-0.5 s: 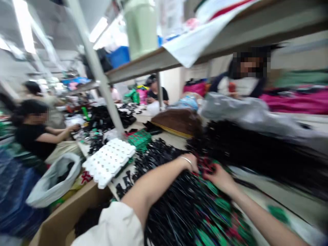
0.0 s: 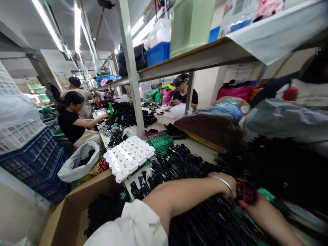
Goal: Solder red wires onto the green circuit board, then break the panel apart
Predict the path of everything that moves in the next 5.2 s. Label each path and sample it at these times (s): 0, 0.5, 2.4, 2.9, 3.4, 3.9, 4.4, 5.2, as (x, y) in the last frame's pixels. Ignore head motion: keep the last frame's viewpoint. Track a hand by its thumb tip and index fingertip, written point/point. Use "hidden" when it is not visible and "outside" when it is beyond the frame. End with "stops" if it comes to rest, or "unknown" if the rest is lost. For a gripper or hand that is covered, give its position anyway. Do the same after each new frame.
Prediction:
bundle of black power cords with green circuit boards: (197, 202) (207, 233) (207, 216) (199, 217) (191, 217) (217, 211) (222, 162) (251, 170)
left hand: (236, 194)/(233, 189) (234, 190)/(238, 183) unknown

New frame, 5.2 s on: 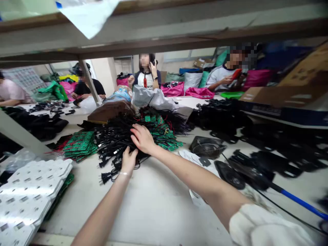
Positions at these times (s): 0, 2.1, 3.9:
bundle of black power cords with green circuit boards: (134, 135) (149, 152) (149, 152)
white LED board panel: (28, 198) (11, 220) (140, 230)
left hand: (136, 149)/(131, 146) (48, 206)/(35, 221) unknown
right hand: (131, 137)/(130, 131) (146, 223)/(143, 222) (184, 185)/(159, 194)

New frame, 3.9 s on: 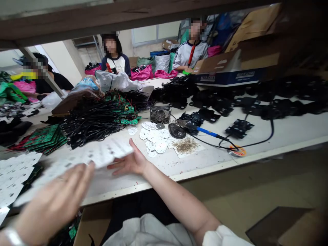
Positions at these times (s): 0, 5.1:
white LED board panel: (79, 164) (112, 150)

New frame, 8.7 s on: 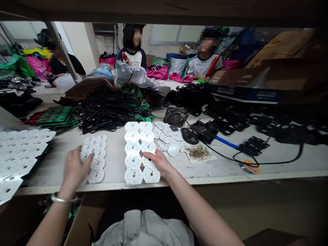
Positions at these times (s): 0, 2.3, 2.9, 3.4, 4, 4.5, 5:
white LED board panel: (141, 153) (135, 159) (126, 157) (128, 156) (134, 161) (141, 170) (147, 163)
single-row white LED board strip: hidden hidden (144, 154) (145, 155) (147, 148) stops
left hand: (97, 151)/(86, 146) (126, 154)/(123, 151) (126, 147)/(125, 146) (128, 148)/(128, 147) (134, 154)/(132, 156) (125, 151)/(123, 142) (131, 152)/(127, 150)
right hand: (142, 153)/(141, 152) (145, 159)/(134, 155) (144, 151)/(138, 149) (142, 155)/(146, 153) (136, 161)/(131, 155) (152, 176)/(147, 174) (152, 166)/(155, 170)

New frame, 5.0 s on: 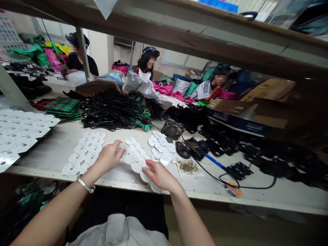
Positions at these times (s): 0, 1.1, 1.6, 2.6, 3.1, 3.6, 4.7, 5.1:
white LED board panel: (139, 164) (145, 171) (146, 174) (149, 175) (163, 168) (165, 173) (163, 176) (160, 168)
small white octagonal LED board: hidden hidden hidden hidden (148, 156) (154, 127) hidden hidden
left hand: (127, 151)/(124, 148) (130, 158)/(129, 160) (134, 157)/(135, 160) (141, 165)/(141, 163) (152, 152)/(152, 152) (160, 127)/(157, 127) (182, 144)/(176, 141) (158, 162)/(155, 157)
right hand: (144, 168)/(145, 172) (151, 175)/(147, 176) (146, 172)/(143, 173) (150, 175)/(148, 175) (167, 168)/(159, 166) (163, 168)/(161, 168) (161, 173)/(157, 170) (157, 166)/(158, 160)

